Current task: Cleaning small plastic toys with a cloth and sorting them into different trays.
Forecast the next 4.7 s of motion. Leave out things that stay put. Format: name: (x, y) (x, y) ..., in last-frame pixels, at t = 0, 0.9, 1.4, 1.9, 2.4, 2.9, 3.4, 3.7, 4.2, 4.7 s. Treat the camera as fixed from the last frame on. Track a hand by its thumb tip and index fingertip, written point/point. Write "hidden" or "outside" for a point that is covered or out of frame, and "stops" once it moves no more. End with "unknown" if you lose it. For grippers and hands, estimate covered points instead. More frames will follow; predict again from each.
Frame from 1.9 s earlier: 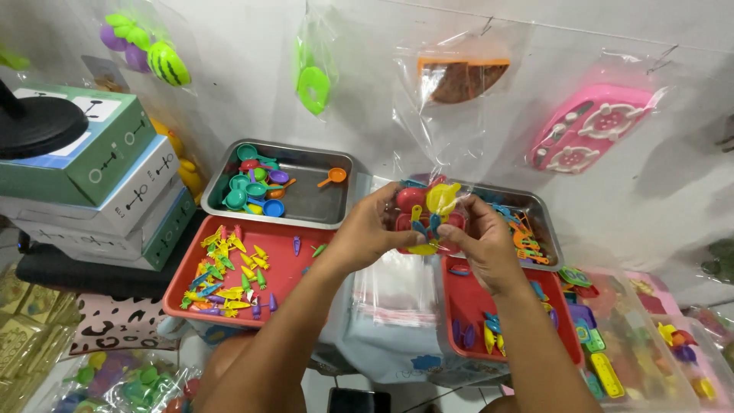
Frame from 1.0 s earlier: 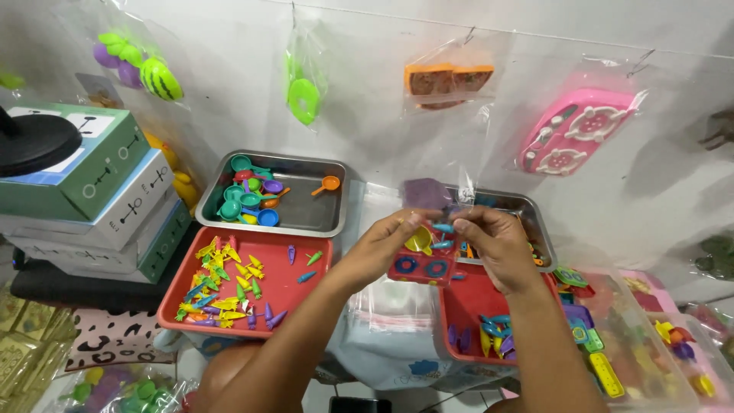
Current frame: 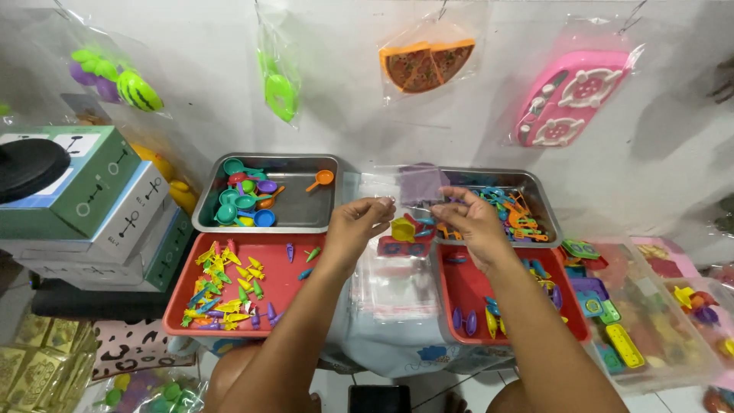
clear bag with red toy stove set: (406, 232) (410, 217) (420, 218) (423, 222) (409, 204) (417, 210) (391, 224) (387, 218) (393, 223) (398, 228)
left hand: (387, 205)/(392, 202) (386, 195)/(384, 195) (405, 224)/(402, 206) (411, 241)/(409, 212) (411, 238)/(398, 197) (403, 227)/(394, 186) (365, 207)/(402, 204) (363, 205)/(411, 195) (367, 212)/(404, 193) (395, 211)/(396, 206)
right hand: (438, 212)/(442, 190) (437, 203)/(436, 195) (441, 209)/(449, 170) (432, 213)/(445, 176) (424, 228)/(439, 174) (434, 217)/(439, 175) (368, 231)/(386, 173) (375, 226)/(369, 183) (379, 228)/(371, 184) (393, 226)/(425, 165)

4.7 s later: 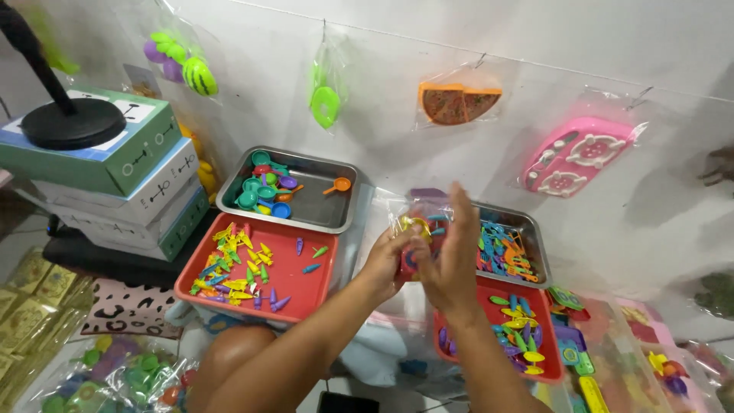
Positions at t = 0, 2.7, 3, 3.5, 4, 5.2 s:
clear bag with red toy stove set: (415, 243) outside stops
blue toy stove with yellow burners: (574, 343) (574, 343) (574, 343) (574, 343) (616, 322) (404, 293)
left hand: (414, 227)/(415, 224) outside outside (364, 321)/(364, 298) (428, 310)/(425, 291) (356, 284)/(382, 303)
right hand: (414, 239)/(451, 190) (391, 263)/(393, 253) (369, 306)/(382, 284) (425, 324)/(429, 311) (611, 335)/(616, 330) (370, 350)/(388, 272)

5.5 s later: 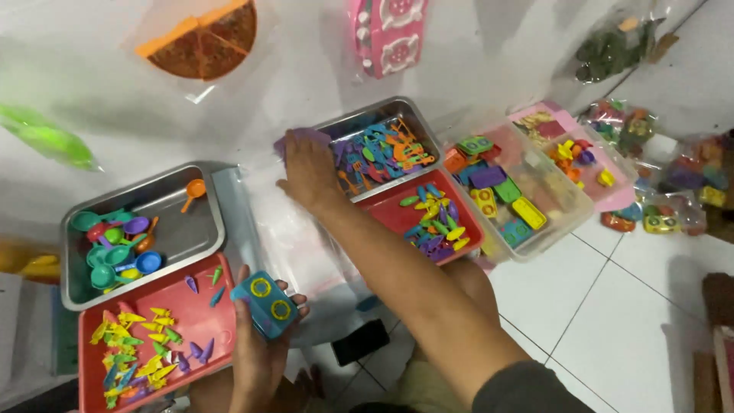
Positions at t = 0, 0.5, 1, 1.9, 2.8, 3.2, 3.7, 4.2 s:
blue toy stove with yellow burners: (268, 303) (247, 294) (206, 312) (177, 364) (141, 396) (182, 371) (219, 348) (224, 349)
purple cloth: (300, 143) (330, 191) (279, 298) (295, 344) (275, 310) (249, 334) (305, 350) (333, 255)
left hand: (237, 300)/(246, 267) (225, 279)/(255, 246) (196, 307)/(244, 251) (154, 335)/(226, 272) (168, 333)/(223, 277) (143, 348)/(225, 262) (188, 317)/(253, 282) (221, 313)/(234, 270)
right hand: (280, 182)/(290, 133) (322, 199)/(313, 196) (267, 339)/(232, 315) (274, 377)/(253, 368) (247, 342)/(233, 293) (214, 377)/(189, 346) outside/(270, 374) (311, 295)/(308, 269)

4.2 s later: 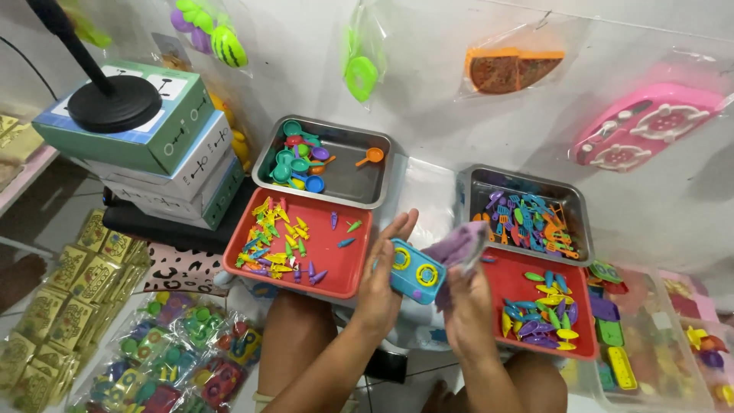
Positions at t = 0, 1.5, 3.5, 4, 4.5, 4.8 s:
blue toy stove with yellow burners: (413, 271) (385, 263) hidden hidden (418, 273) (418, 273)
purple cloth: (456, 252) (437, 269) hidden hidden (446, 242) (524, 237)
yellow toy pot: hidden hidden hidden hidden (692, 314) (533, 263)
left hand: (388, 244)/(406, 216) (365, 243)/(386, 216) unknown
right hand: (458, 272)/(447, 250) (444, 299)/(440, 274) (709, 376)/(715, 374) (684, 362)/(710, 364) (688, 335)/(720, 322) (532, 285)/(549, 247)

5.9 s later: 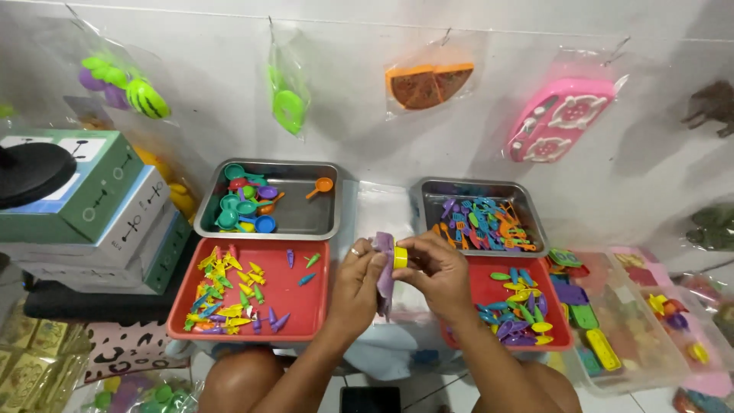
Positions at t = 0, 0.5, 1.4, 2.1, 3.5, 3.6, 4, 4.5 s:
purple cloth: (384, 270) (371, 256) (378, 275) (394, 276) (390, 258) (389, 253) (386, 250) (356, 244)
yellow toy pot: (399, 257) (396, 257) (383, 273) (409, 279) (401, 258) (389, 258) (392, 262) (432, 234)
left hand: (383, 258)/(392, 278) (352, 249)/(375, 247) (363, 260)/(379, 265) (378, 260)/(393, 286) (381, 277)/(402, 271) (373, 267)/(395, 272) (376, 262)/(398, 283) (322, 235)/(339, 245)
right hand: (390, 275)/(400, 245) (388, 271)/(401, 242) (371, 288)/(376, 258) (391, 296)/(400, 266) (390, 269)/(399, 244) (394, 272)/(388, 249) (388, 277)/(392, 248) (427, 247)/(434, 214)

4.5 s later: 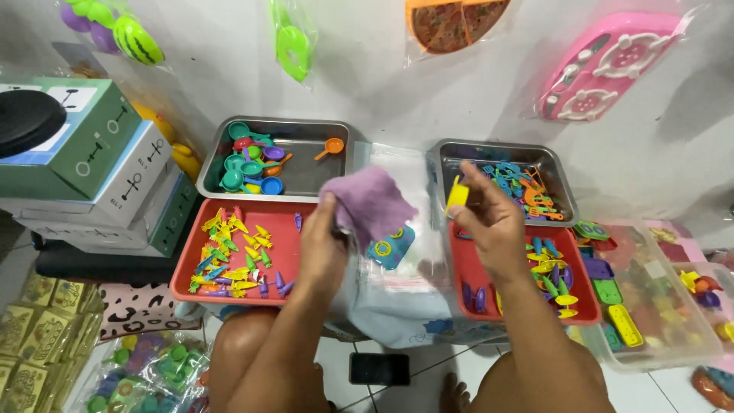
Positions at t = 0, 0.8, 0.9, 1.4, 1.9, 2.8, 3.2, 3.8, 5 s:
purple cloth: (369, 205) (347, 202) (363, 197) (399, 160) (411, 182) (415, 184) (412, 177) (432, 187) (439, 204)
yellow toy pot: (458, 196) (432, 199) (432, 199) (432, 199) (432, 199) (432, 199) (432, 199) hidden hidden
bunch of orange toy utensils: hidden hidden hidden (547, 174) (539, 191) (539, 183) (536, 183) (515, 161) (437, 192)
left hand: (331, 194)/(350, 205) (319, 198)/(340, 196) (338, 194)/(354, 191) (370, 144)/(388, 142) (389, 164)/(405, 179) (394, 165)/(410, 177) (382, 157)/(408, 170) (394, 174)/(434, 175) (425, 205)/(432, 187)
right hand: (448, 212)/(459, 174) (432, 205)/(431, 195) (464, 191)/(473, 200) (535, 183)/(553, 181) (554, 195)/(553, 188) (552, 198)/(555, 192) (550, 190)/(554, 183) (535, 168)/(539, 163) (465, 182)/(449, 191)

